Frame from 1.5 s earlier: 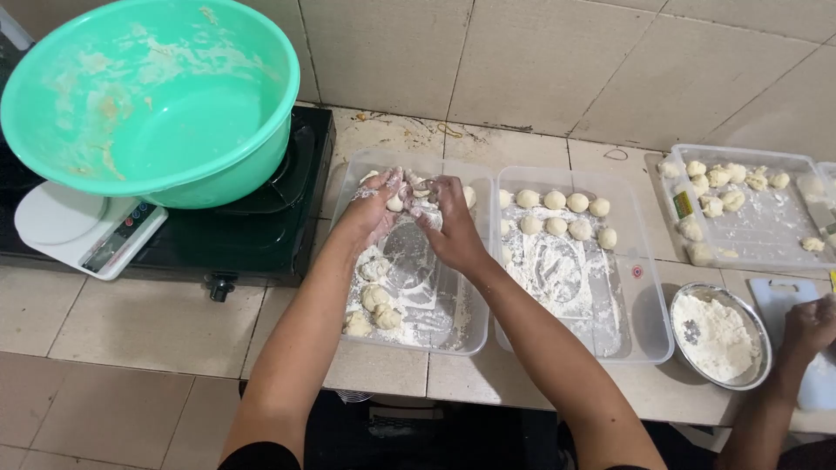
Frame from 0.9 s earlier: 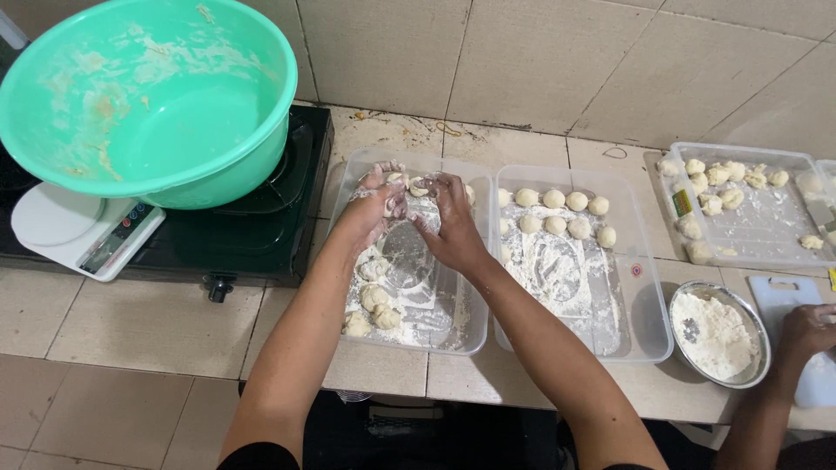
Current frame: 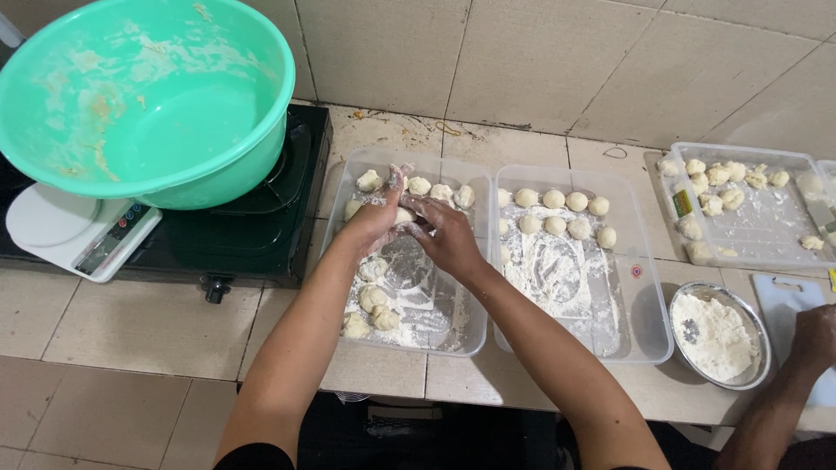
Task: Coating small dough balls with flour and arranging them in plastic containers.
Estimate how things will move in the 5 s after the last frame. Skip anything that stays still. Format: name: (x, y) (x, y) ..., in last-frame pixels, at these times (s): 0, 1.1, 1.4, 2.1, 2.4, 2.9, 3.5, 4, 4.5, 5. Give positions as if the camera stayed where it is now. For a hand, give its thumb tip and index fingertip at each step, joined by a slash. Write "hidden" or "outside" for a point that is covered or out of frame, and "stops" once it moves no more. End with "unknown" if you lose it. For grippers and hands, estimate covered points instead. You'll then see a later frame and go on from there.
small dough ball: (402, 215) (396, 208) (401, 214) (457, 228) (530, 227) (541, 240) (537, 247) (533, 253) stops
left hand: (378, 187)/(389, 198) (390, 177)/(409, 177) (402, 182)/(421, 164) (387, 196)/(386, 201) (392, 214)/(396, 219) (388, 224)/(389, 230) (390, 225)/(392, 231) (392, 229)/(392, 236) (393, 230)/(395, 237) (383, 213)/(385, 218)
right hand: (405, 224)/(404, 202) (401, 226)/(400, 196) (400, 227)/(398, 205) (456, 232)/(450, 220) (536, 218)/(539, 208) (527, 247)/(532, 235) (525, 269)/(524, 256) (549, 293)/(545, 282) (538, 323)/(542, 297) (542, 296)/(542, 286)

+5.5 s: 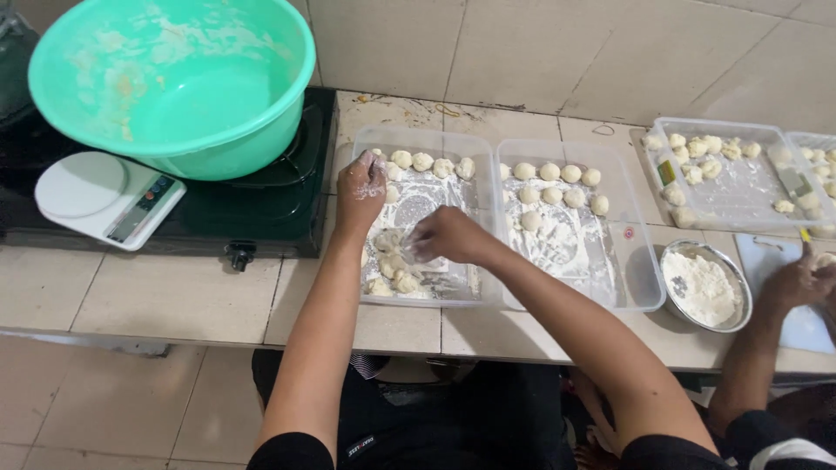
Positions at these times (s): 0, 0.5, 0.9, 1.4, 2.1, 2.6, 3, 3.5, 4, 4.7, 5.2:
small dough ball: (388, 240) (388, 240) (388, 240) (388, 240) (388, 240) (388, 240) (388, 240) (390, 239) (414, 199) (420, 177) (415, 175)
left hand: (375, 166)/(380, 170) (356, 150)/(365, 153) (371, 160)/(375, 168) (389, 183)/(388, 190) (392, 188)/(391, 197) (395, 191)/(392, 202) (395, 192)/(392, 202) (387, 195)/(390, 201) (388, 182)/(392, 178) (413, 187)/(413, 184) (410, 177)/(417, 169)
right hand: (412, 257)/(411, 249) (386, 178)/(392, 169) (408, 164)/(422, 157) (431, 173)/(436, 176) (428, 208)/(435, 199) (443, 181)/(448, 194) (437, 201)/(441, 194) (386, 244)/(393, 229) (409, 204)/(411, 187) (431, 186)/(436, 169) (433, 172)/(435, 163)

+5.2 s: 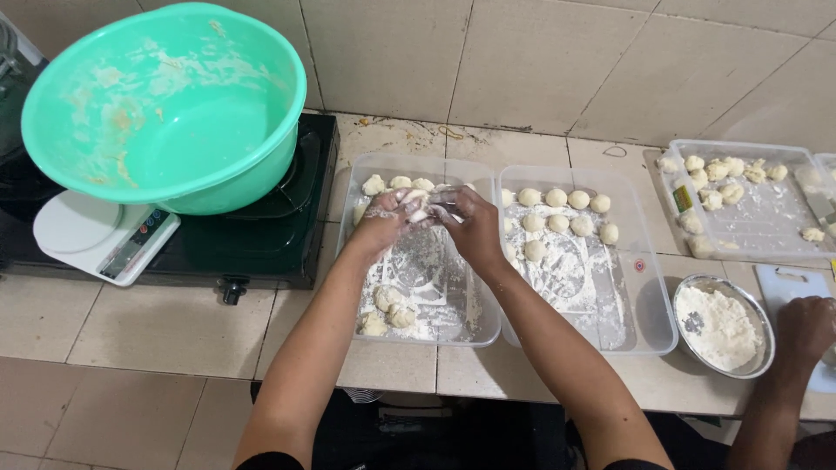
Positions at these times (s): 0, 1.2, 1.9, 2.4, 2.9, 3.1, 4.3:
small dough ball: (415, 205) (423, 202) (432, 211) (415, 219) (414, 215) (406, 209) (414, 206)
left hand: (410, 207)/(418, 198) (396, 212)/(398, 210) (399, 226)/(404, 223) (423, 192)/(433, 209) (412, 200)/(421, 206) (397, 180)/(411, 197) (416, 195)/(418, 194)
right hand: (431, 207)/(433, 197) (432, 219)/(448, 192) (432, 215)/(438, 201) (427, 221)/(431, 215) (421, 226)/(440, 199) (419, 228)/(433, 197) (418, 227)/(434, 210)

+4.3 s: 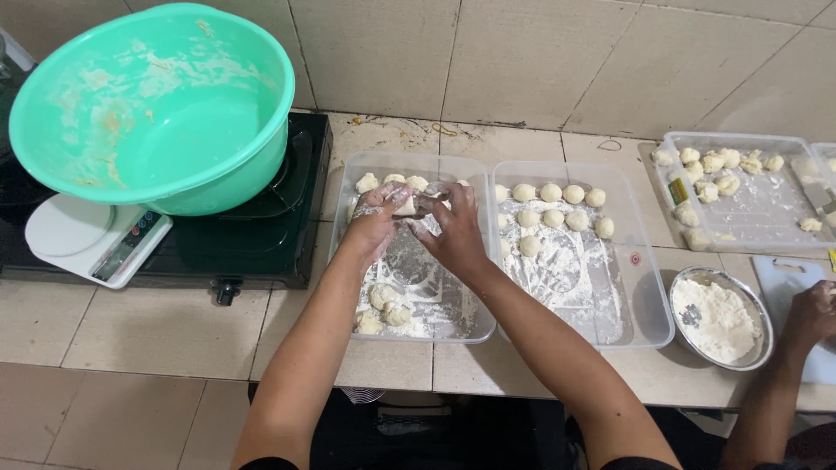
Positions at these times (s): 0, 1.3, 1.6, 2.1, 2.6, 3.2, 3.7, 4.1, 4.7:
small dough ball: (404, 205) (418, 211) (419, 232) (398, 215) (393, 213) (423, 219) (409, 218) (387, 213) (396, 216)
left hand: (405, 194)/(408, 193) (384, 204)/(396, 210) (404, 211)/(404, 224) (399, 197)/(402, 202) (386, 175)/(407, 188) (408, 213)/(414, 212) (409, 199)/(405, 205) (381, 196)/(389, 200) (409, 195)/(407, 164)
right hand: (408, 226)/(424, 209) (416, 213)/(422, 199) (411, 228)/(425, 202) (417, 222)/(425, 197) (410, 232)/(418, 201) (418, 222)/(432, 195) (422, 221)/(421, 213) (422, 216)/(428, 191) (409, 232)/(414, 196)

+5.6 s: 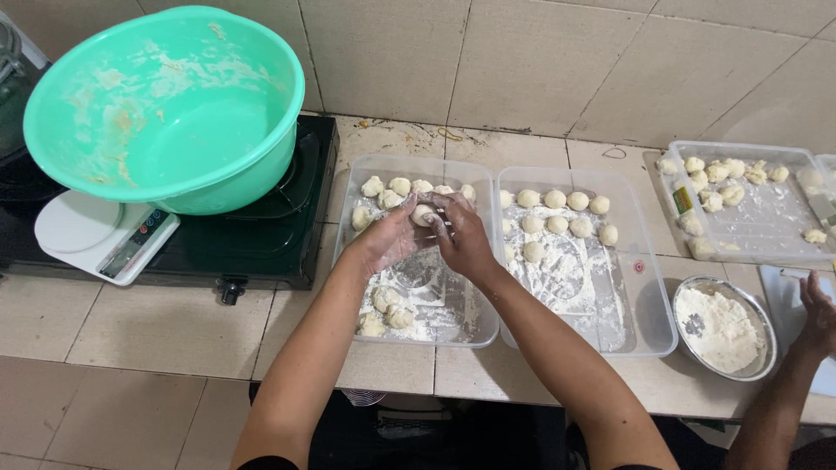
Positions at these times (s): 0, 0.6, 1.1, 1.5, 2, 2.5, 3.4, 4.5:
small dough ball: (423, 215) (418, 206) (436, 198) (427, 214) (429, 211) (423, 218) (402, 192) (424, 224)
left hand: (419, 194)/(442, 207) (410, 196)/(430, 205) (402, 192)/(417, 202) (391, 192)/(406, 202) (407, 197)/(404, 210) (425, 205)/(431, 208) (410, 199)/(406, 186) (406, 217)/(410, 221)
right hand: (431, 219)/(427, 204) (416, 231)/(420, 196) (431, 206)/(433, 183) (419, 234)/(423, 199) (425, 219)/(429, 197) (424, 223)/(429, 202) (435, 211)/(441, 184) (418, 225)/(433, 209)

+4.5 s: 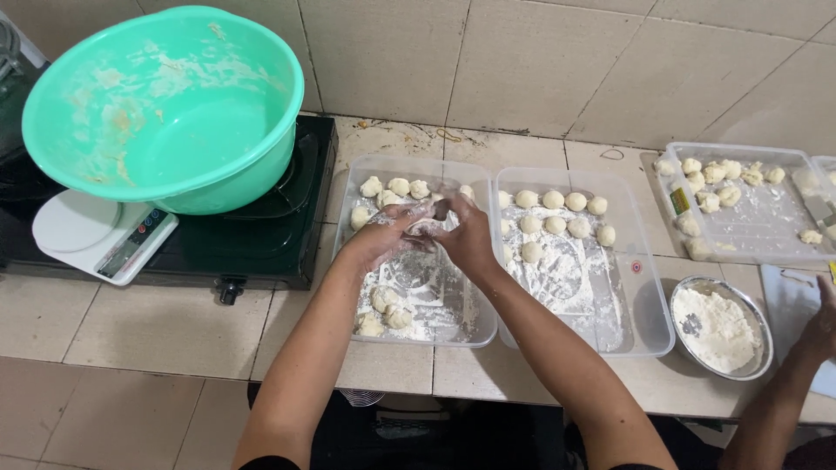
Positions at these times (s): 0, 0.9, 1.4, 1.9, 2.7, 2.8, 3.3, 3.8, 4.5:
small dough ball: (423, 226) (396, 223) (399, 224) (391, 214) (406, 220) (405, 224) (416, 231) (404, 219) (423, 226)
left hand: (405, 219)/(409, 223) (401, 201)/(401, 209) (402, 201)/(411, 203) (364, 177)/(398, 207) (396, 192)/(416, 198) (397, 196)/(414, 201) (417, 210)/(426, 210) (389, 203)/(392, 209) (391, 184)/(415, 192)
right hand: (417, 227)/(431, 211) (436, 216)/(430, 197) (410, 238)/(418, 199) (409, 242)/(419, 208) (409, 242)/(411, 219) (406, 246)/(412, 226) (419, 225)/(444, 193) (419, 226)/(426, 196) (414, 240)/(423, 223)

